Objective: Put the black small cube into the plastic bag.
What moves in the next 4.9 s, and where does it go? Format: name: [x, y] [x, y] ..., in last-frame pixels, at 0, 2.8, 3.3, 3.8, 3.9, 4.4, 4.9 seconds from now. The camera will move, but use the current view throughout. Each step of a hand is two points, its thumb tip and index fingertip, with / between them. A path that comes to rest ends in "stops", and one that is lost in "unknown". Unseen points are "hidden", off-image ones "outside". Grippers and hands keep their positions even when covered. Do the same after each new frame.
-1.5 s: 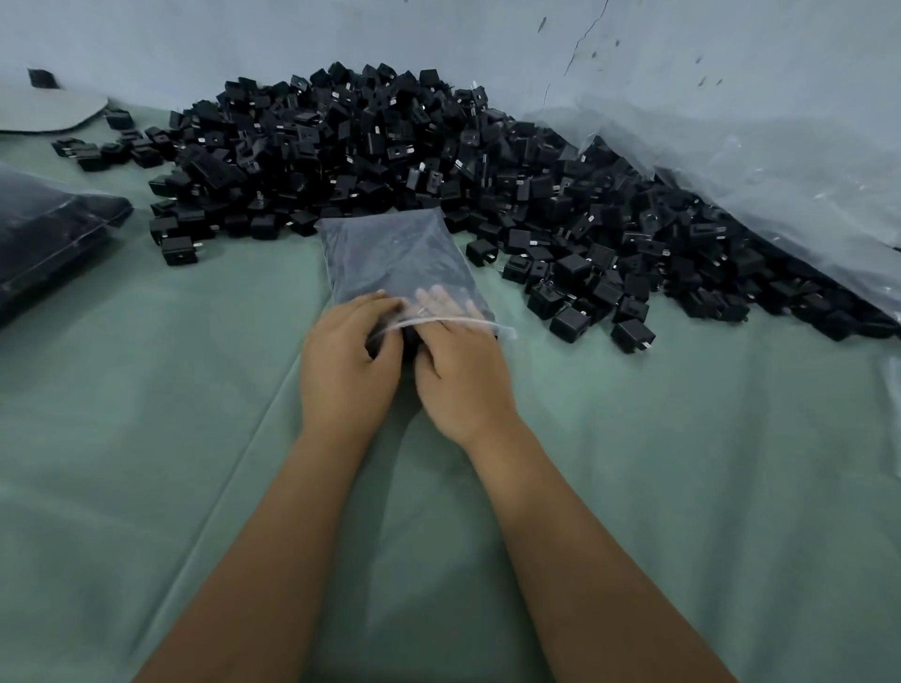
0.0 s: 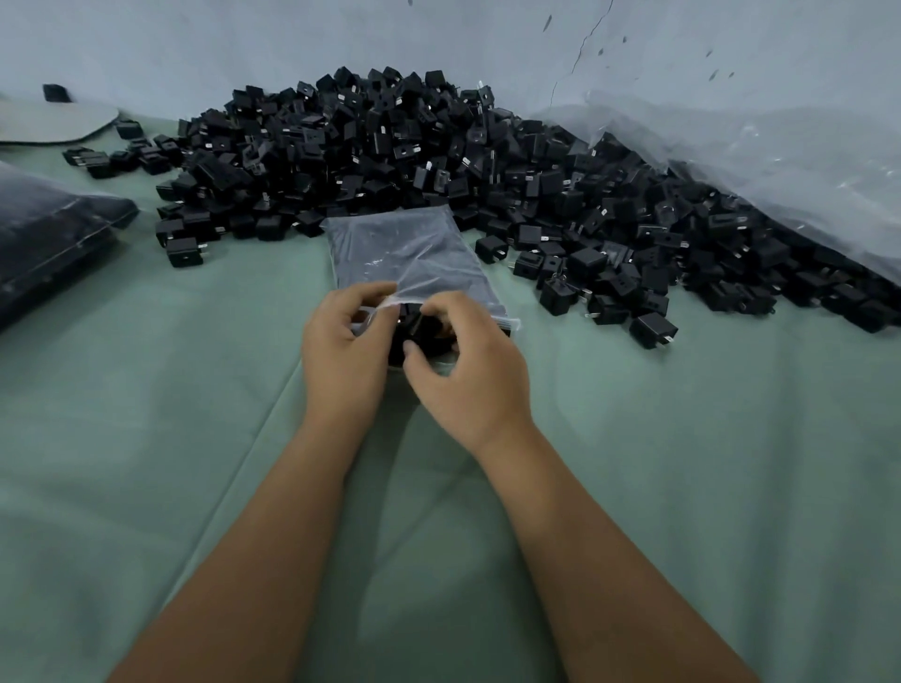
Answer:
small black cube plug: [652, 330] [652, 330] [652, 330] [584, 324] [562, 307] [418, 323] [418, 329]
left hand: [391, 303]/[397, 284] [398, 304]/[402, 285] [388, 304]/[395, 297] [386, 304]/[376, 340] [384, 307]/[366, 339] [381, 301]/[392, 317] [391, 304]/[400, 304]
right hand: [406, 342]/[421, 311] [404, 314]/[396, 323] [592, 295]/[586, 266] [578, 324]/[581, 303] [540, 307]/[554, 279] [401, 330]/[431, 317] [424, 341]/[423, 322]

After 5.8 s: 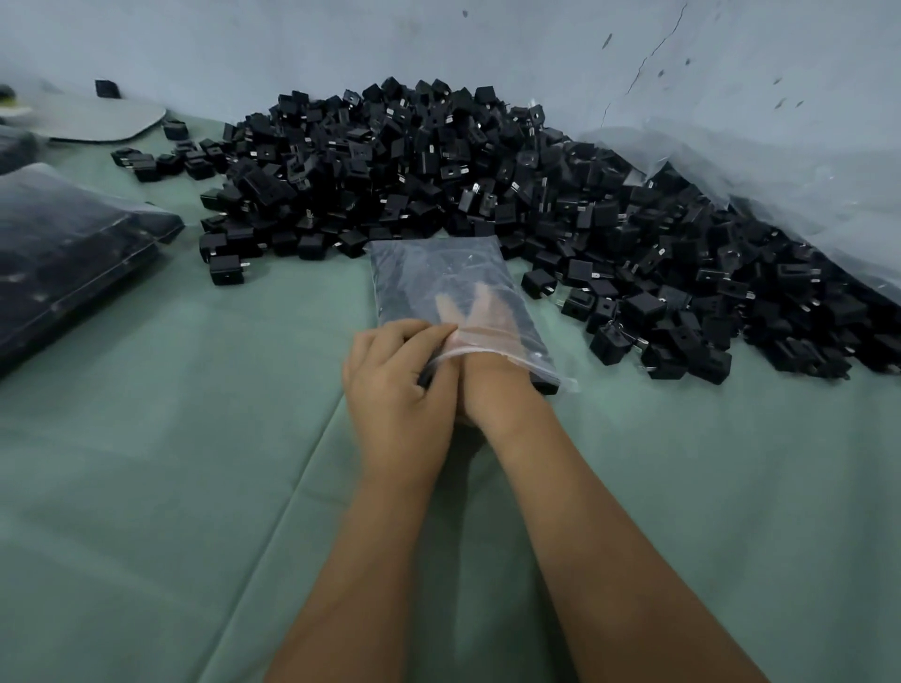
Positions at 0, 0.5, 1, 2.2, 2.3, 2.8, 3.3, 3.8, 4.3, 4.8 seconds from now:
clear plastic zip bag: [455, 318] [452, 318] [456, 318] [468, 331] [469, 332] [467, 330] stops
small black cube plug: [610, 344] [610, 344] [610, 344] [617, 350] [620, 357] [618, 341] [478, 386] [462, 389] [465, 366] [463, 355]
left hand: [442, 352]/[447, 325] [444, 349]/[447, 325] [444, 349]/[450, 326] [445, 349]/[455, 345] [446, 350]/[456, 346] [447, 348]/[455, 346] [443, 353]/[457, 347] [441, 350]/[449, 342] stops

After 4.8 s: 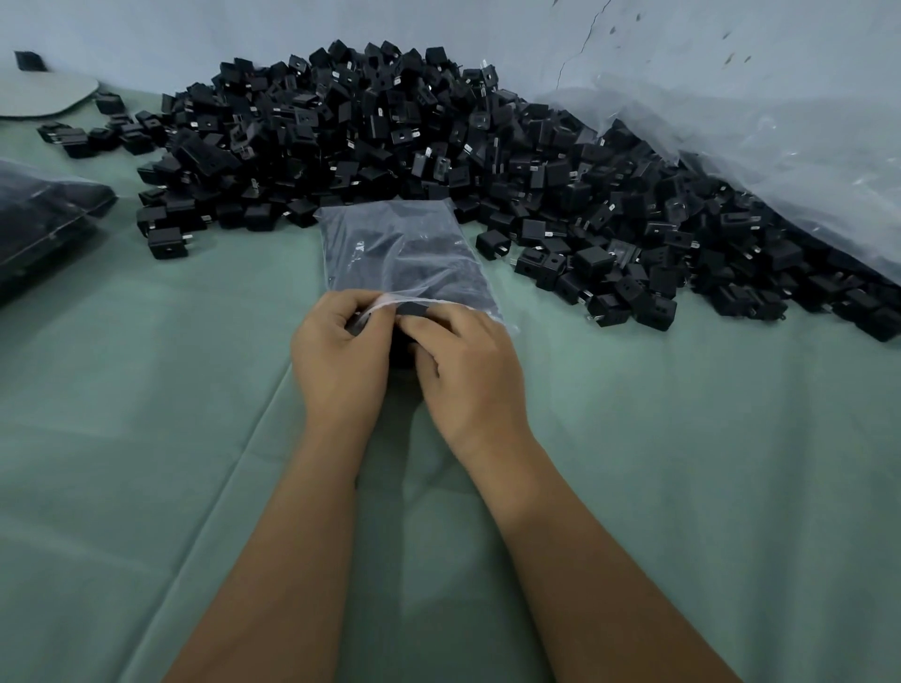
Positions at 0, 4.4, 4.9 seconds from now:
left hand: [386, 304]/[394, 298] [412, 305]/[421, 296] [410, 308]/[419, 297]

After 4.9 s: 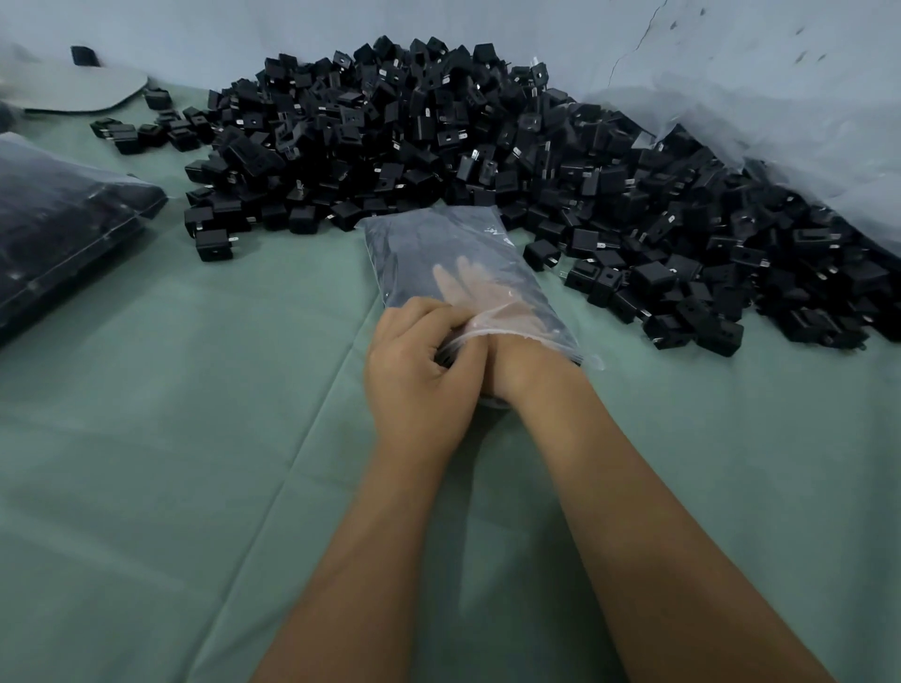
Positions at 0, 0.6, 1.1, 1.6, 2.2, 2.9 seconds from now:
clear plastic zip bag: [462, 293] [473, 307] [475, 306] stops
small black cube plug: [625, 304] [625, 304] [625, 304] [609, 341] [511, 371] [497, 351]

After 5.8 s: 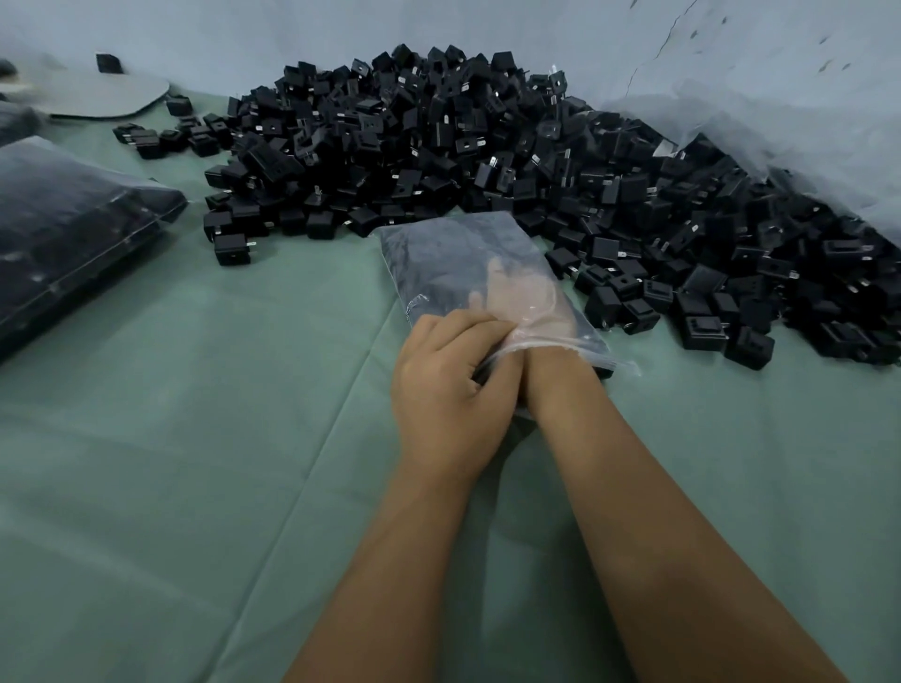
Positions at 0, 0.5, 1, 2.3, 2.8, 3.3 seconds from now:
small black cube plug: [638, 315] [638, 315] [638, 315] [518, 365] [495, 336] [504, 332]
left hand: [502, 340]/[508, 329] [486, 347]/[496, 325] [470, 357]/[479, 337] [461, 325]/[479, 321] [466, 321]/[479, 312] [472, 321]/[485, 312]

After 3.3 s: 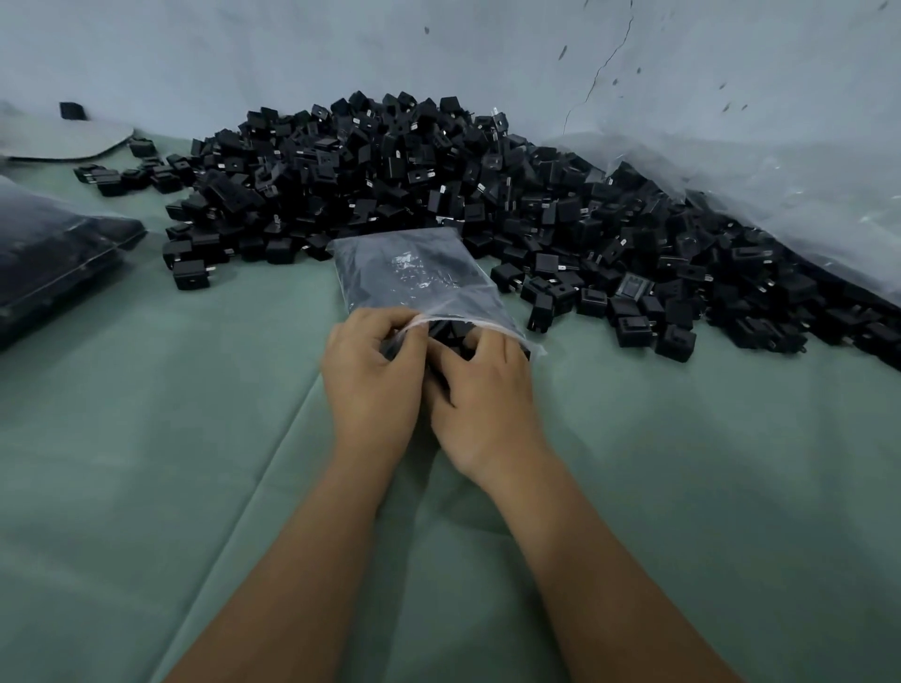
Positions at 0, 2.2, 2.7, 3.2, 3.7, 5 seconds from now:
small black cube plug: [633, 331] [633, 331] [633, 331] hidden hidden [446, 341]
left hand: [416, 322]/[428, 314] [426, 328]/[436, 318] [421, 324]/[430, 324] [424, 325]/[433, 328] [420, 329]/[432, 330] [417, 315]/[410, 297]
right hand: [423, 368]/[414, 330] [419, 358]/[417, 370] [510, 328]/[497, 324] [591, 335]/[593, 310] [593, 335]/[596, 309] [479, 333]/[463, 317]

